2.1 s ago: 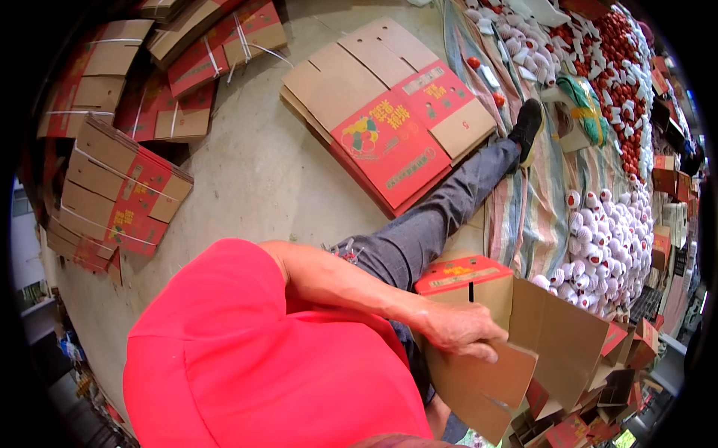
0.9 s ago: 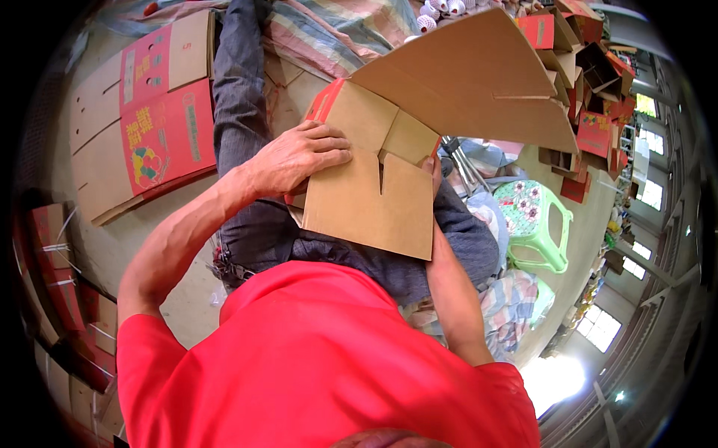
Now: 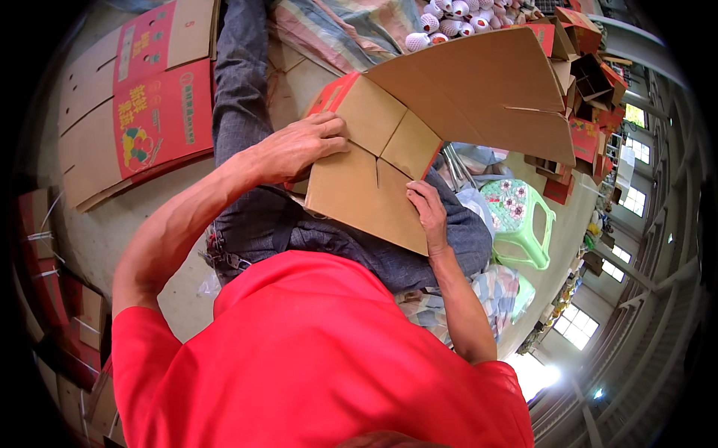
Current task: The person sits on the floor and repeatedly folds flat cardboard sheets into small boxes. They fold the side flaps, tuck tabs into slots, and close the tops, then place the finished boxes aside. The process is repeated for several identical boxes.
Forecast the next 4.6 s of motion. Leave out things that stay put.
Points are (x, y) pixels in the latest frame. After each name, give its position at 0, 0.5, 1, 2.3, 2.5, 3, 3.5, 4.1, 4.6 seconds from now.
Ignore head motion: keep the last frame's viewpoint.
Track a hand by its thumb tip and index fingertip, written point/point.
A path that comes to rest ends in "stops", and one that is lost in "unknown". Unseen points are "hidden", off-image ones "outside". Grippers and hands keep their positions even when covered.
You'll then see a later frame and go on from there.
red and brown cardboard fruit box: (379, 151) (380, 148) (377, 139) (387, 155) (381, 163) (380, 145) (375, 138) (373, 144) (356, 153)
left hand: (325, 162)/(344, 149) (330, 214)/(348, 180) (360, 167)/(348, 150) (385, 135)/(397, 116) (354, 172)/(341, 124) (421, 112)/(428, 94) (399, 89)/(408, 68) (373, 108)/(381, 95) (367, 125)/(380, 108)
right hand: (409, 203)/(409, 193) (410, 197)/(410, 185) (442, 197)/(452, 174) (396, 180)/(402, 166) (402, 184)/(408, 169) (390, 173)/(397, 160) (404, 162)/(408, 153) (410, 167)/(407, 157) (444, 138)/(447, 95)

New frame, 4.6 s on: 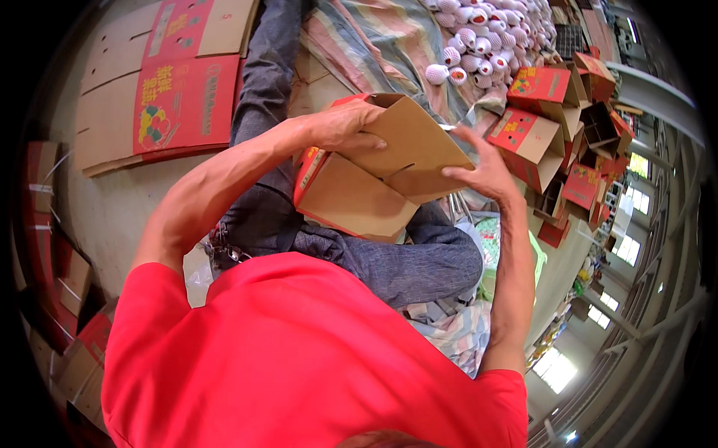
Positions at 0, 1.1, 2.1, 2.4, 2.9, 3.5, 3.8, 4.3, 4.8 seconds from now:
red and brown cardboard fruit box: (365, 174) (362, 192) (377, 170) (387, 175) (383, 95) (369, 137) (365, 143) (372, 134) outside
left hand: (380, 149)/(395, 135) (401, 160)/(405, 154) (367, 128)/(365, 99) (337, 129)/(322, 130) (387, 162)/(397, 150) (348, 147)/(359, 126) (336, 154)/(347, 137) (292, 129)/(293, 97) (230, 128)/(232, 122)
right hand: (449, 172)/(458, 132) (425, 197)/(436, 167) (418, 172)/(442, 159) (439, 188)/(459, 174) (470, 189)/(468, 183) (413, 160)/(414, 157) (410, 161)/(411, 157) (419, 167)/(417, 170) (339, 41)/(335, 43)

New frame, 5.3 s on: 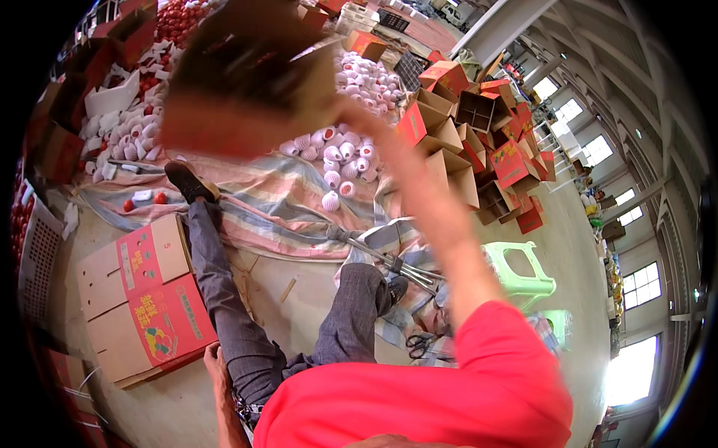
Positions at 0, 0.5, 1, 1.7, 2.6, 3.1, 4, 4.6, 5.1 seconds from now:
red and brown cardboard fruit box: (249, 84) (500, 68) hidden hidden hidden hidden hidden hidden hidden
red and brown cardboard fruit box: (146, 297) (146, 297) (146, 297) (136, 334) (104, 309) (96, 261) (359, 268) (357, 258) (356, 270)
left hand: (219, 347)/(219, 344) (216, 351)/(212, 347) (196, 393)/(191, 398) (183, 351)/(185, 363) (125, 288)/(130, 289) (188, 276)/(181, 268) (311, 334)/(311, 319) (365, 311)/(355, 296) (340, 331)/(326, 315)
right hand: (326, 113)/(326, 96) (335, 197)/(334, 193) (285, 281)/(281, 269) (298, 284)/(294, 275) (295, 287)/(292, 276) (306, 232)/(304, 218) (416, 143)/(392, 142) (410, 156)/(404, 146) (404, 164)/(389, 168)

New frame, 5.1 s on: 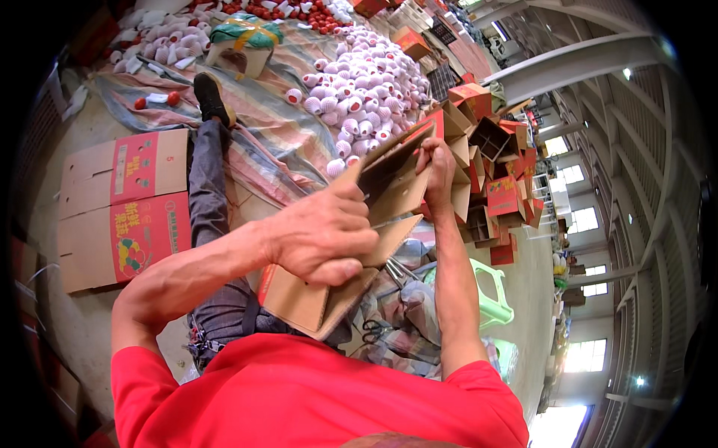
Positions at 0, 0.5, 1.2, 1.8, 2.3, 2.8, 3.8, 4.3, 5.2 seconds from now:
red and brown cardboard fruit box: (353, 230) (336, 223) (336, 247) (340, 268) (335, 267) (330, 258) (331, 260) (323, 267) (304, 248)
left hand: (356, 264)/(345, 245) (378, 236)/(364, 219) (371, 259)/(366, 247) (349, 269)/(353, 262) (349, 267)/(351, 259) (374, 245)/(380, 237) (322, 249)/(326, 234) (326, 269)/(340, 239) (285, 238)/(269, 206)
right hand: (438, 147)/(421, 145) (350, 200)/(351, 200) (358, 222)/(349, 213) (401, 233)/(388, 234) (370, 248)/(373, 227) (364, 241)/(368, 224) (344, 250)/(364, 228) (338, 253)/(344, 236) (334, 244)/(341, 235)

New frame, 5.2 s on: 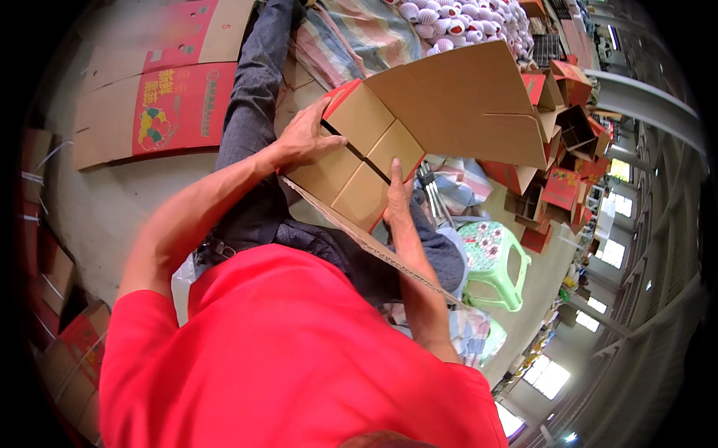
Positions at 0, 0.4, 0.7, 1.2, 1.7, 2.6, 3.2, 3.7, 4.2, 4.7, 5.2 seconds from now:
red and brown cardboard fruit box: (359, 157) (364, 159) (364, 156) (378, 158) (368, 162) (360, 167) (362, 168) (361, 173) (364, 170) (360, 162) (363, 162)
left hand: (342, 140)/(334, 98) (305, 194)/(334, 168) (341, 213)/(377, 168) (372, 124)/(401, 89) (309, 140)/(344, 135) (311, 168)/(335, 156) (304, 169)/(332, 157) (309, 163)/(336, 157) (318, 168)/(338, 164) (348, 163)/(342, 151) (346, 136)/(342, 105)
right hand: (393, 163)/(401, 156) (393, 165)/(400, 158) (393, 165)/(400, 158) (396, 169)/(402, 161) (396, 171)/(402, 163) (392, 173)/(396, 163) (381, 215)/(385, 206) (383, 218)/(385, 211) (382, 212)/(386, 204) (415, 217)/(419, 201) (391, 193)/(395, 188)

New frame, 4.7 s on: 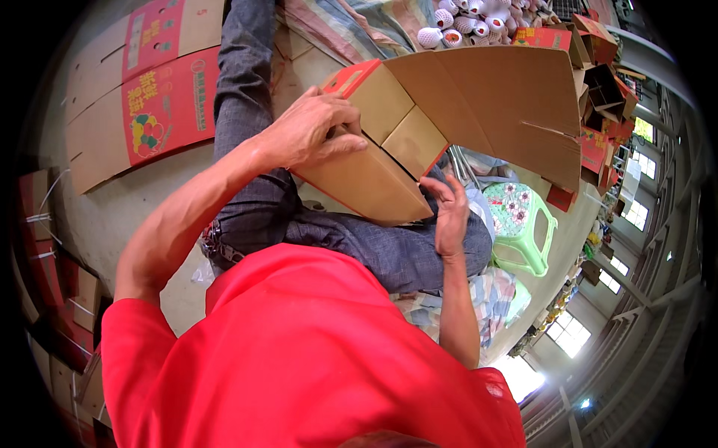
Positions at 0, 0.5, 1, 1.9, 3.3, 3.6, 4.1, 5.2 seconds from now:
red and brown cardboard fruit box: (372, 140) (377, 134) (375, 131) (382, 147) (377, 125) (373, 128) (368, 133) (358, 160)
left hand: (358, 148)/(350, 134) (354, 109)/(346, 74) (342, 110)/(328, 71) (360, 165)/(370, 122) (387, 71)/(398, 45) (378, 82)/(384, 67) (371, 89)/(379, 76) (394, 113)/(399, 106)
right hand: (438, 195)/(442, 174) (410, 165)/(415, 157) (412, 157)/(415, 148) (407, 166)/(408, 153) (410, 151)/(415, 139) (413, 151)/(414, 139) (446, 125)/(469, 80) (425, 159)/(437, 135)

